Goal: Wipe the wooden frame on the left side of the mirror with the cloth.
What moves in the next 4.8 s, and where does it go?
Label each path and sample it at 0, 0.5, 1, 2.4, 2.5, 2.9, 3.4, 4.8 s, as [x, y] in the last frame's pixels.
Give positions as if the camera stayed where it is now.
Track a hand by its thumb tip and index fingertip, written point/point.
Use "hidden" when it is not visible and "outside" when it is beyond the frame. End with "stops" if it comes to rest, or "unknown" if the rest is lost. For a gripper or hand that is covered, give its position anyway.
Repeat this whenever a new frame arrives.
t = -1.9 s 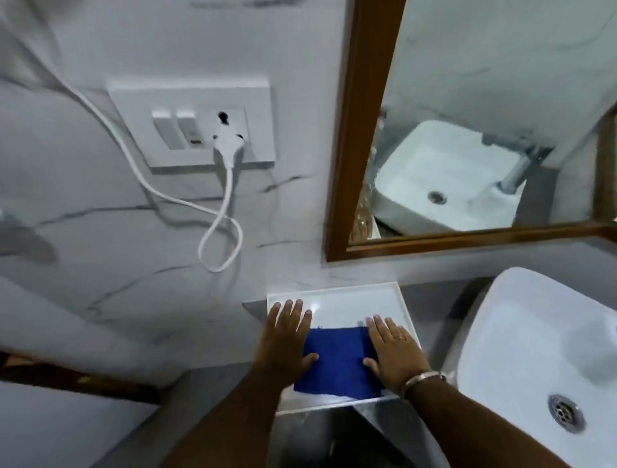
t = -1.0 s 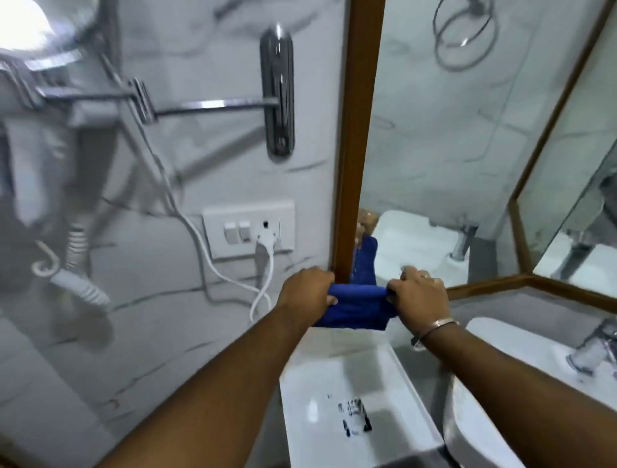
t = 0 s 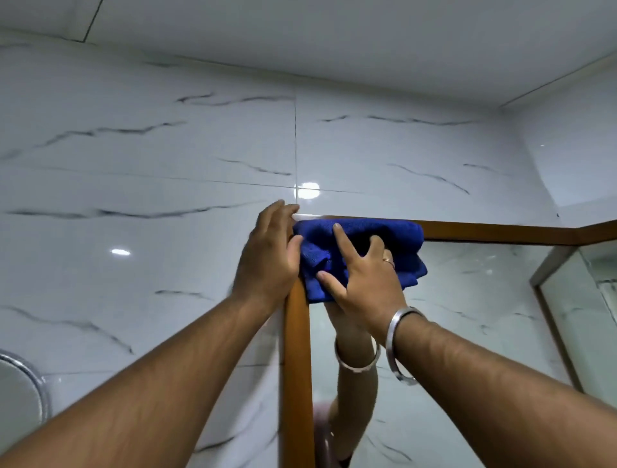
blue cloth: [361, 256] [340, 236] [342, 396] [334, 375] [341, 467] [338, 314] outside outside
left hand: [298, 239]/[293, 208] [267, 294]/[269, 254] [269, 294]/[270, 255] [265, 361]/[258, 313] [265, 371]/[257, 321] [267, 372]/[258, 321] [266, 391]/[256, 334] outside
right hand: [318, 271]/[337, 225] [320, 255]/[321, 218] [331, 425]/[314, 417] [322, 364]/[318, 331] [314, 456]/[312, 442] [327, 298]/[327, 270] outside outside

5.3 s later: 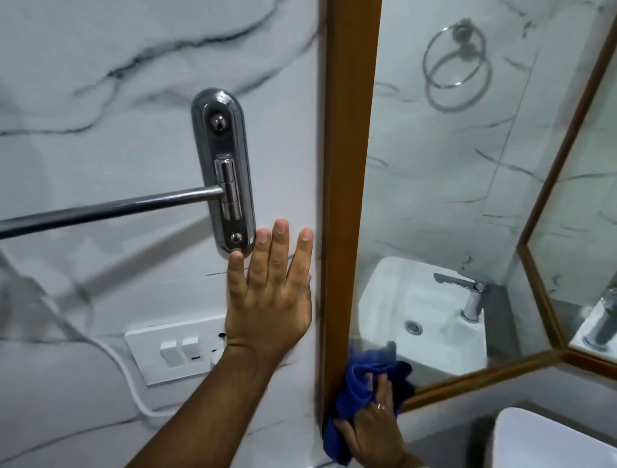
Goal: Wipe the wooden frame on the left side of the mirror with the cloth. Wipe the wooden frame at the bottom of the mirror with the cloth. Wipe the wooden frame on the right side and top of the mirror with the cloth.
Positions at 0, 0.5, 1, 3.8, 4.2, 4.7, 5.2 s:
blue cloth: [362, 400] [406, 105] [361, 405] [563, 330] outside outside outside
left hand: [300, 268]/[298, 226] [301, 269]/[300, 229] [305, 272]/[303, 233] [415, 306]/[447, 242] [448, 178]/[502, 92] [458, 147]/[521, 39] [470, 41]/outside
right hand: [333, 415]/[343, 367] [388, 84]/[395, 30] [335, 402]/[344, 364] [588, 326]/[592, 329] outside outside outside

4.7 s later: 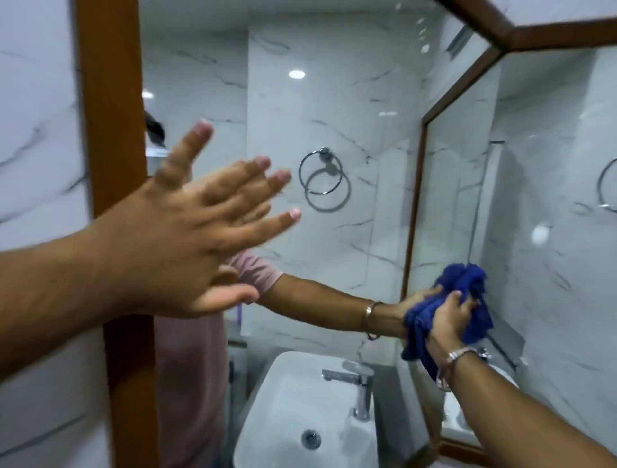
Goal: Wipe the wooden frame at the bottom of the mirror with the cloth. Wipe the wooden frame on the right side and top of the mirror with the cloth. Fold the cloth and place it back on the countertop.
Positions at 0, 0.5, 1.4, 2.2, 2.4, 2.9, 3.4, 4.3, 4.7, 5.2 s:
blue cloth: [451, 311] [480, 166] [452, 61] [405, 28] outside [212, 189] outside outside outside outside
left hand: [256, 281]/[290, 196] [258, 191]/[291, 92] [336, 38]/outside [133, 107]/outside [133, 112]/outside [99, 190]/[57, 75] [66, 133]/[26, 28] outside outside outside
right hand: [456, 293]/[462, 295] [458, 158]/[498, 151] [445, 26]/[456, 29] outside outside [148, 202]/[156, 118] outside outside/[183, 446] outside outside

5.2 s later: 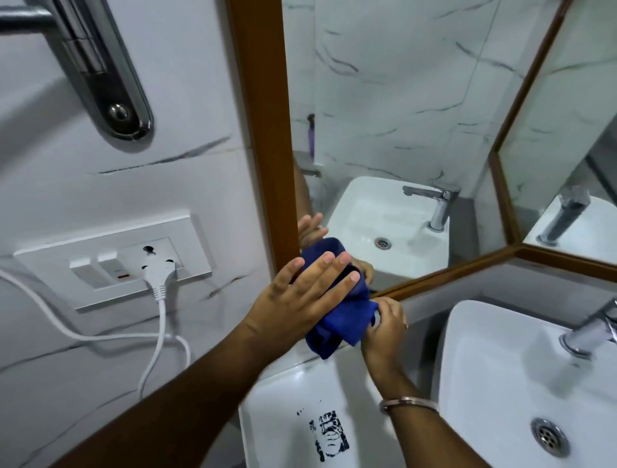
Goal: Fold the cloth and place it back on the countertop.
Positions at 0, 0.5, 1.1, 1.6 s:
blue cloth: [339, 304] [352, 393] [335, 416] [315, 417]
left hand: [327, 290]/[350, 267] [278, 384]/[294, 353] [307, 438]/[306, 423] [283, 414]/[284, 409]
right hand: [369, 312]/[368, 305] [360, 350]/[357, 339] [350, 397]/[339, 387] [333, 380]/[324, 379]

